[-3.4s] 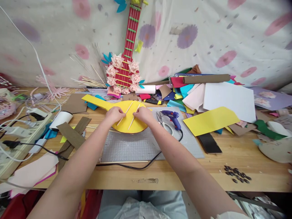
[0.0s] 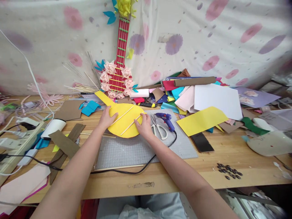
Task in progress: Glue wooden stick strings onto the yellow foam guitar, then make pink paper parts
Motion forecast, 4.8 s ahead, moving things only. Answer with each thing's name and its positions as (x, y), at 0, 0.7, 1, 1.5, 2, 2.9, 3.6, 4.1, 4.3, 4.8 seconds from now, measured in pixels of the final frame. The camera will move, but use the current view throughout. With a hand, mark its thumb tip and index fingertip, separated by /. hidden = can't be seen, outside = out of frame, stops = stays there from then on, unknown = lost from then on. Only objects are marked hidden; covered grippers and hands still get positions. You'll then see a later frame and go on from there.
thin wooden stick: (130, 125) (130, 125) (130, 125) (126, 125) (126, 122) (126, 120) stops
left hand: (117, 113)/(111, 106) (112, 109)/(111, 107) (120, 116)/(118, 116) (119, 117)/(117, 117) (115, 114)/(115, 115) (119, 118)/(117, 118) (122, 117)/(118, 117) (123, 115)/(121, 115) stops
right hand: (136, 120)/(140, 114) (142, 116)/(142, 110) (137, 119)/(136, 117) (134, 121)/(133, 120) (132, 117)/(130, 116) (131, 115)/(130, 115) (141, 111)/(139, 108) stops

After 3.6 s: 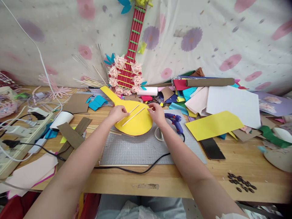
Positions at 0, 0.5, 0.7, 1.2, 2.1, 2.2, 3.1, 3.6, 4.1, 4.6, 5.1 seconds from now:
long wooden stick: hidden hidden hidden hidden hidden hidden (109, 133) (109, 133) (118, 138) (126, 139) (127, 141)
left hand: (129, 114)/(125, 114) (130, 112)/(128, 112) (130, 112)/(128, 112) (131, 112)/(128, 112) (128, 105)/(126, 106) (124, 103)/(123, 105) (111, 135)/(111, 134) (110, 134)/(112, 134) (129, 130)/(126, 131) (133, 129)/(132, 130) (138, 130)/(134, 129)
right hand: (148, 109)/(147, 106) (146, 111)/(145, 105) (146, 110)/(144, 105) (148, 110)/(146, 106) (153, 112)/(151, 108) (153, 113)/(151, 109) (158, 123)/(157, 125) (160, 128)/(160, 130) (163, 130)/(164, 131) (160, 131)/(167, 126) (163, 133)/(168, 130)

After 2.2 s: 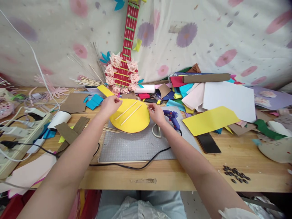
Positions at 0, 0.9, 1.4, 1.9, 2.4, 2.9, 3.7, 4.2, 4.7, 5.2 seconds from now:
long wooden stick: hidden (107, 131) (107, 131) (115, 136) (123, 136) (124, 138) (137, 116) (139, 117) (131, 119) (123, 123)
white-handled scissors: (158, 128) (158, 128) (158, 128) (158, 128) (160, 126) (162, 129) (163, 128) (164, 129) (153, 122) (137, 128)
left hand: (121, 102)/(120, 103) (109, 134)/(109, 133) (108, 132)/(110, 132) (125, 128)/(123, 129) (130, 126)/(129, 127) (135, 127)/(131, 126) (146, 115)/(142, 110) (146, 113)/(144, 111) (136, 117)/(136, 119) (129, 120)/(133, 119)
right hand: (150, 110)/(148, 106) (154, 120)/(154, 122) (157, 124)/(157, 127) (160, 126)/(161, 127) (157, 128)/(164, 122) (161, 129)/(165, 127) (160, 131)/(165, 126) (161, 131)/(167, 128) (149, 128)/(155, 123) (135, 135)/(141, 131)

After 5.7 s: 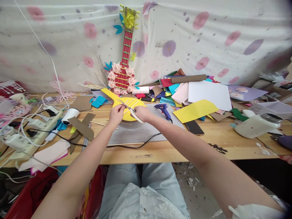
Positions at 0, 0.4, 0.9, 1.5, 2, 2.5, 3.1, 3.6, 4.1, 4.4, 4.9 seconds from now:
left hand: (124, 106)/(127, 108) (121, 107)/(124, 108) (123, 106)/(125, 108) (125, 107)/(128, 110) (128, 105)/(130, 109) (129, 103)/(129, 108) (129, 104)/(127, 109) (128, 104)/(126, 109) (126, 105)/(128, 106) stops
right hand: (131, 114)/(134, 115) (129, 114)/(132, 113) (130, 112)/(133, 112) (131, 112)/(133, 110) (134, 110)/(137, 109) (133, 110)/(135, 109) (133, 110)/(135, 108) (134, 110)/(138, 109) (133, 110)/(137, 110) (132, 111)/(136, 111) (132, 110)/(134, 110)

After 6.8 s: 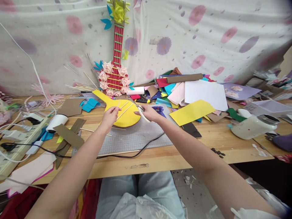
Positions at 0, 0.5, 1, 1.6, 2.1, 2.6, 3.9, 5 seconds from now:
long wooden stick: (115, 114) (117, 113) (117, 113) (115, 111) (113, 112) (118, 113) hidden (122, 113)
white-handled scissors: (139, 109) (126, 112) (126, 111) (125, 111) (127, 113) (149, 121) hidden (149, 121)
right hand: (135, 113)/(139, 112) (123, 118)/(131, 117) (127, 116)/(130, 116) (126, 116)/(129, 117) (125, 118)/(129, 119) (151, 124)/(153, 122) (121, 102)/(124, 107) (150, 127)/(152, 120)

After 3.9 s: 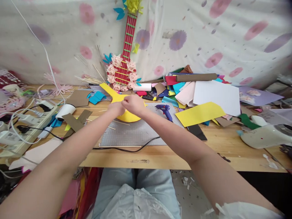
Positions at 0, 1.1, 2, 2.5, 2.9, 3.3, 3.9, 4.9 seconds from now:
white-handled scissors: hidden (154, 119) (141, 107) (135, 108) (135, 107) (137, 109) (134, 109) (154, 116)
right hand: (127, 98)/(129, 103) (154, 125)/(157, 118) (140, 116)/(143, 107) (134, 118)/(137, 111) (134, 112)/(140, 112) (135, 116)/(139, 113) (132, 116)/(138, 115) (151, 114)/(153, 108)

